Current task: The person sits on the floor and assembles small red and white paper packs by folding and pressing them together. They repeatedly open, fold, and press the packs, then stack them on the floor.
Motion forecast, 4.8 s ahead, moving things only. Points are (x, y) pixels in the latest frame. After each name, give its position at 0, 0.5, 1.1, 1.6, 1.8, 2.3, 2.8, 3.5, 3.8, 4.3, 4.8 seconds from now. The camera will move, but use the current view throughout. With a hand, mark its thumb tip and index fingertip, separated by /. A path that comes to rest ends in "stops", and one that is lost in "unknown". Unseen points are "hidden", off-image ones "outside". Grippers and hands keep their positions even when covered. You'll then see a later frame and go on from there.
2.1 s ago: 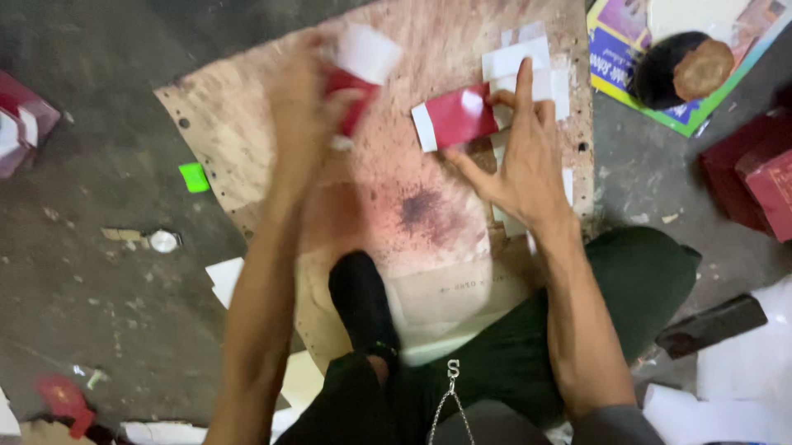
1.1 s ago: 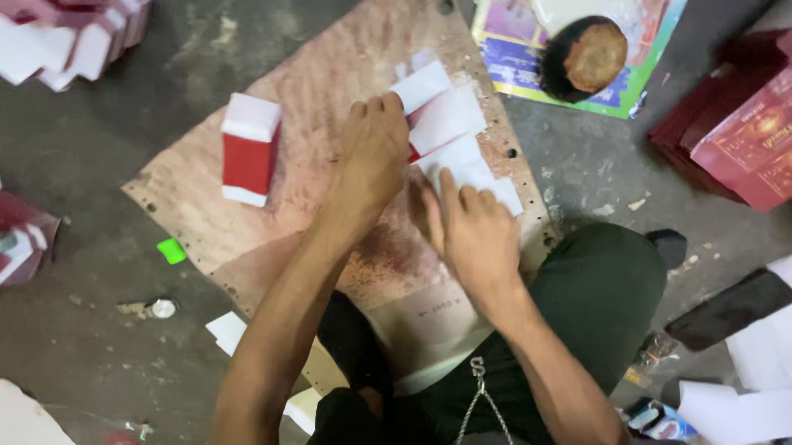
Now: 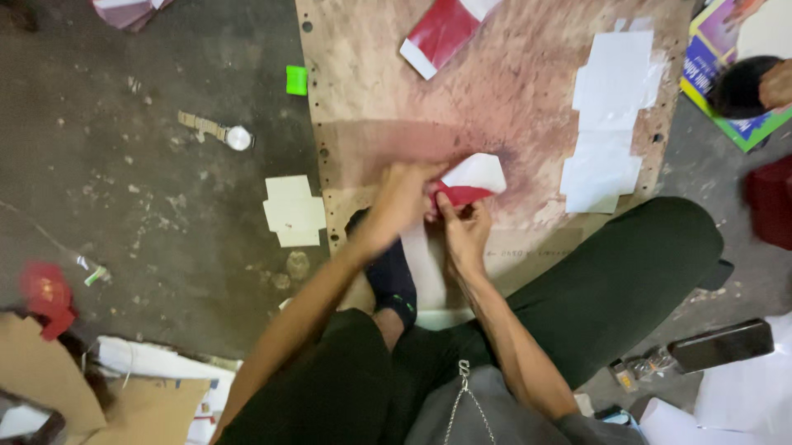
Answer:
stack of red and white paper packs: (468, 183) (451, 196) (454, 191) (453, 187) (452, 189) (452, 189) (452, 194) (448, 193) (447, 190) (447, 196) (444, 190)
left hand: (429, 192)/(442, 164) (415, 200)/(438, 174) (446, 223)/(440, 180) (451, 224)/(441, 181) (452, 228)/(443, 184) (452, 230)/(444, 186) stops
right hand: (446, 196)/(449, 200) (527, 153)/(542, 143) (485, 171)/(492, 162) (471, 180)/(484, 159) (471, 183)/(487, 163) (473, 178)/(486, 162) (477, 178)/(483, 169) (467, 182)/(479, 166) (476, 174)/(483, 164) (468, 181)/(473, 170) (457, 191)/(473, 167)

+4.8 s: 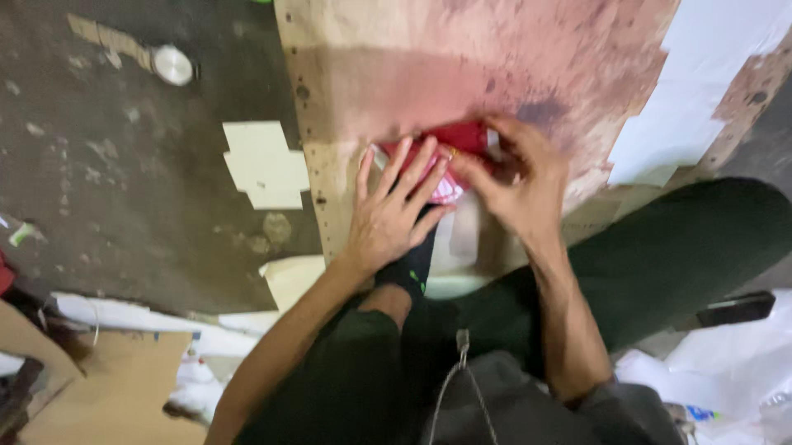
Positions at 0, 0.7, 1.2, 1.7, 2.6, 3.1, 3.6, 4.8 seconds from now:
stack of red and white paper packs: (448, 157) (449, 145) (449, 152) (450, 159) (448, 153) (439, 155) (440, 141) (440, 136)
left hand: (451, 209)/(443, 159) (449, 207)/(440, 157) (449, 208)/(437, 155) (445, 202)/(437, 155) (442, 197)/(431, 147) stops
right hand: (466, 161)/(491, 129) (471, 146)/(493, 119) (485, 135)/(495, 119) (478, 140)/(486, 126) (484, 127)/(487, 112) (458, 140)/(478, 118) (449, 155)/(474, 122) (444, 158)/(469, 121)

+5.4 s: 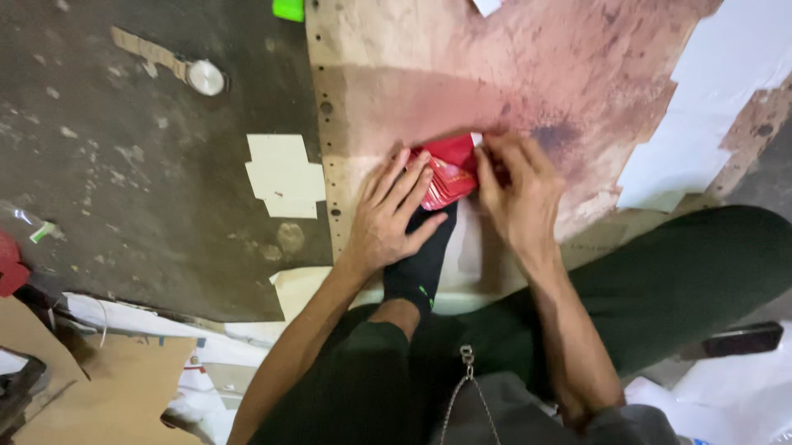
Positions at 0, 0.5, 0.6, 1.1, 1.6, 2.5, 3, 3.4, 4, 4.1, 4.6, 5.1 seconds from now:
stack of red and white paper packs: (447, 168) (448, 169) (447, 156) (448, 142) (445, 152) (442, 156) (441, 158) (441, 161) (438, 145) (438, 163) (442, 158) (442, 155)
right hand: (478, 145)/(486, 129) (477, 143)/(489, 129) (453, 165)/(475, 134) (446, 162)/(473, 128) (461, 154)/(475, 129) (451, 157)/(464, 131) (451, 158)/(461, 135) (463, 145)/(473, 134) (444, 167)/(463, 130) (466, 145)/(472, 135) (440, 166)/(454, 149) (466, 145)/(472, 125)

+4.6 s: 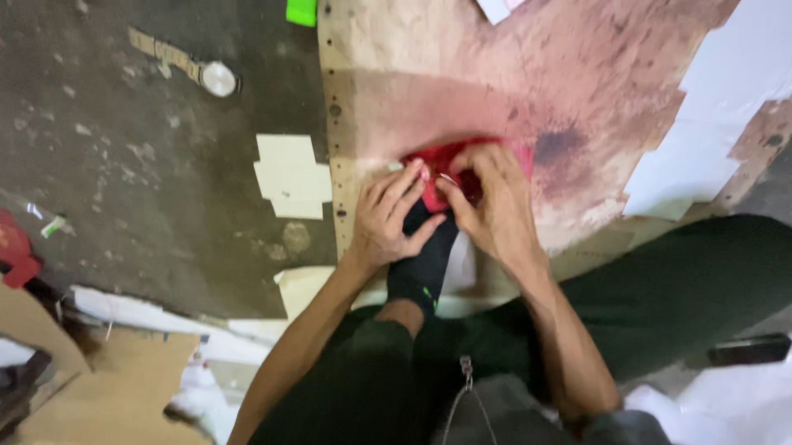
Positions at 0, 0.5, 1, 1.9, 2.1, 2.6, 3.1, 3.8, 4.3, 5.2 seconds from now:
stack of red and white paper packs: (445, 167) (446, 163) (446, 156) (440, 170) (451, 152) (451, 152) (469, 127) (537, 181) stops
stack of red and white paper packs: (499, 10) (499, 10) (499, 10) (499, 10) (499, 10) (499, 10) (499, 10) (499, 10) outside (463, 195)
left hand: (438, 209)/(420, 171) (436, 208)/(419, 168) (439, 205)/(422, 162) (439, 204)/(420, 163) (437, 202)/(423, 163) (434, 203)/(416, 163) (456, 204)/(456, 149) (536, 91)/(542, 32) outside (449, 212)/(438, 178)
right hand: (444, 175)/(457, 158) (469, 154)/(475, 135) (444, 176)/(459, 156) (460, 154)/(468, 132) (444, 174)/(478, 131) (439, 178)/(464, 139) (461, 170)/(466, 138) (588, 186)/(640, 158) (598, 173)/(622, 144) (486, 211)/(496, 216)

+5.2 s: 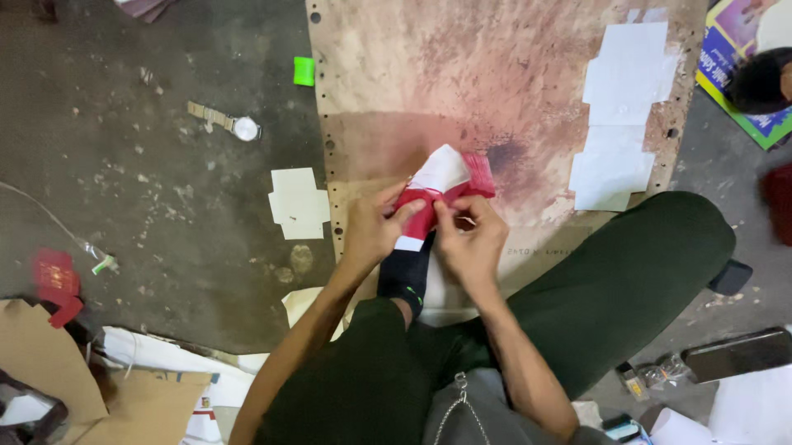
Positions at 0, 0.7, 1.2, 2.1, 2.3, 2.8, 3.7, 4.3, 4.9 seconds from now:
stack of red and white paper packs: (428, 195) (437, 178) (429, 171) (436, 187) (436, 187) (433, 178) (435, 174) (436, 184) (428, 178)
left hand: (417, 206)/(408, 185) (420, 175)/(428, 154) (400, 192)/(421, 169) (430, 225)/(428, 189) (431, 227)/(427, 190) (432, 226)/(427, 190) (428, 221)/(427, 188) stops
right hand: (445, 203)/(454, 206) (462, 201)/(483, 198) (479, 237)/(480, 227) (456, 188)/(468, 163) (459, 185)/(473, 169) (454, 185)/(468, 168) (452, 181)/(470, 159) (462, 175)/(468, 164) (446, 177)/(458, 159)

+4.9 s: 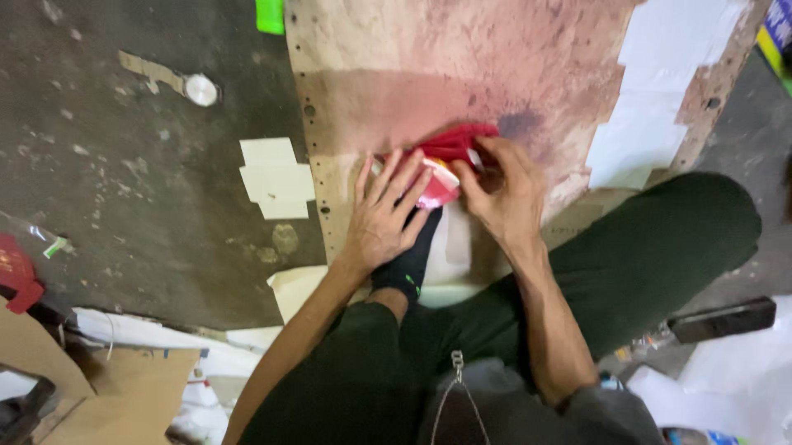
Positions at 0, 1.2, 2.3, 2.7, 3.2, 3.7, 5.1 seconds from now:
stack of red and white paper packs: (438, 169) (443, 183) (432, 173) (428, 173) (425, 165) (428, 161) (422, 168)
left hand: (432, 211)/(430, 172) (427, 214)/(424, 173) (422, 215)/(419, 177) (422, 209)/(413, 169) (420, 210)/(411, 169) (421, 211)/(410, 170) (415, 204)/(403, 166)
right hand: (460, 168)/(477, 146) (470, 162)/(475, 144) (445, 181)/(464, 155) (446, 170)/(456, 152) (434, 177)/(448, 154) (429, 178)/(446, 150) (441, 149)/(446, 138)

